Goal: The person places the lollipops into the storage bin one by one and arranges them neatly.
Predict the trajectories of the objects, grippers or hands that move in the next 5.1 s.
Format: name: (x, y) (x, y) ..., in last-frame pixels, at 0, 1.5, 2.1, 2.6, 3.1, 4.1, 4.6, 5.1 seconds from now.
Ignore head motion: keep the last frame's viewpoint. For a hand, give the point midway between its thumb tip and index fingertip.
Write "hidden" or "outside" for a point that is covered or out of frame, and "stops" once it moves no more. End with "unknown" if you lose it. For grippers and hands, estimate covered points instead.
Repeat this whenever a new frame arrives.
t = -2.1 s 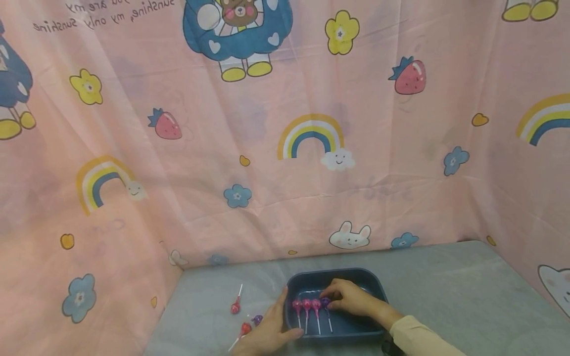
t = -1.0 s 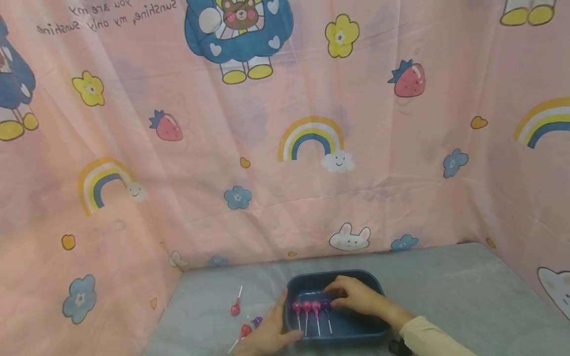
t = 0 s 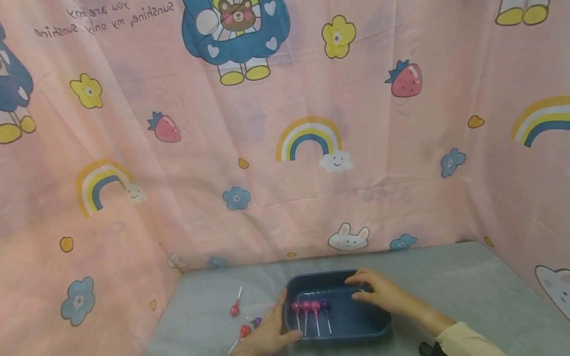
right hand: (354, 287) (384, 294) unknown

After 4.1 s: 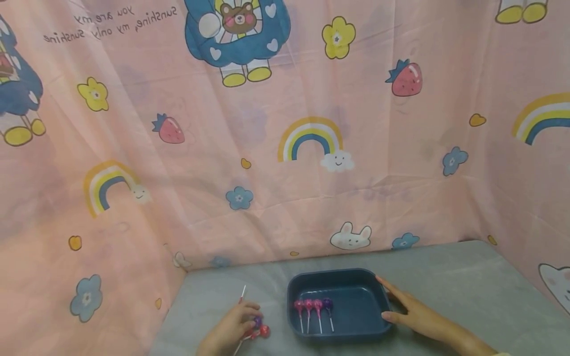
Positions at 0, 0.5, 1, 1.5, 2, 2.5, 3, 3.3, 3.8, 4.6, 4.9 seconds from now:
purple lollipop: (257, 322) (259, 321) (263, 314) (265, 311) (268, 309) (270, 308) (271, 308) (270, 305) (272, 296) (289, 282) (299, 278)
left hand: (267, 319) (270, 318) (275, 313) (276, 311) (280, 308) (283, 307) (283, 307) (283, 303) (284, 294) (301, 280) (310, 278)

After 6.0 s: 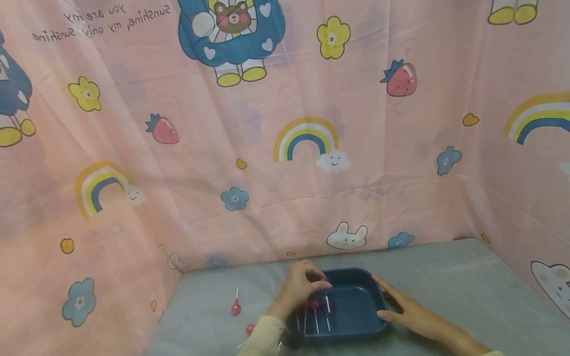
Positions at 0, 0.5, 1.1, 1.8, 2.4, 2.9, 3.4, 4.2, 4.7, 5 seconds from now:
purple lollipop: (325, 283) (330, 290) (332, 293) (332, 298) (333, 300) stops
left hand: (336, 280) (341, 288) (342, 291) (343, 298) stops

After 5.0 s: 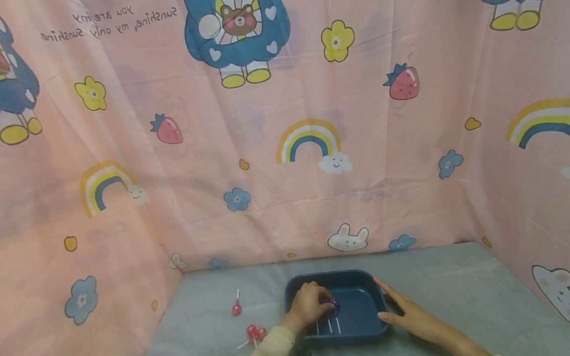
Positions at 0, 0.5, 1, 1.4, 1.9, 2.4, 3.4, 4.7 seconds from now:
left hand: (341, 301) (341, 301) (329, 294) (301, 294) (265, 308) (255, 322) (260, 326) (260, 326)

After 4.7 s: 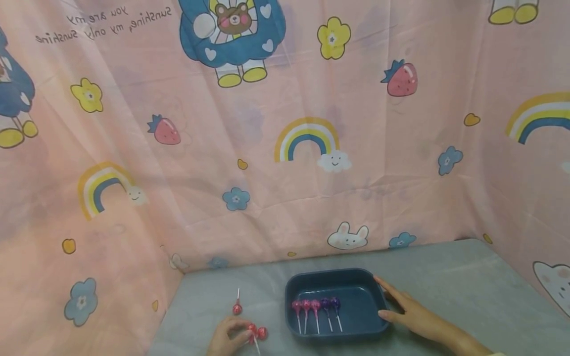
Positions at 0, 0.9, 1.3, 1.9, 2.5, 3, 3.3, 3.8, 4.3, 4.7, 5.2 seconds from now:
red lollipop: (252, 329) (256, 308) (267, 297) (276, 286) (285, 278) (298, 276) (306, 277) (321, 282) (332, 287) (337, 292) (341, 297)
left hand: (260, 326) (264, 303) (275, 292) (284, 281) (294, 275) (307, 273) (315, 273) (329, 277) (340, 283) (345, 287) (347, 291)

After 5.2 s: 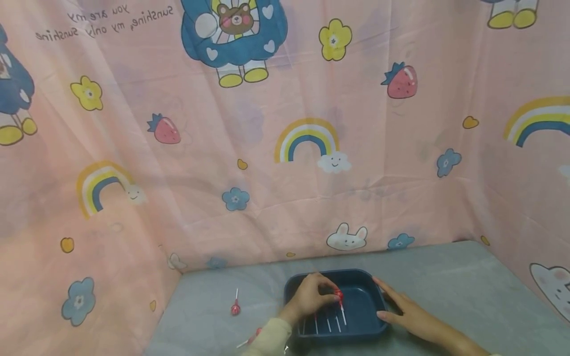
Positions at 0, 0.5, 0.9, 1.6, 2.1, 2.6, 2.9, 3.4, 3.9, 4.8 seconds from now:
left hand: (346, 292) (351, 294) (352, 296) (351, 299) (351, 300) (351, 299) (349, 291) (316, 280) (286, 297) (272, 326)

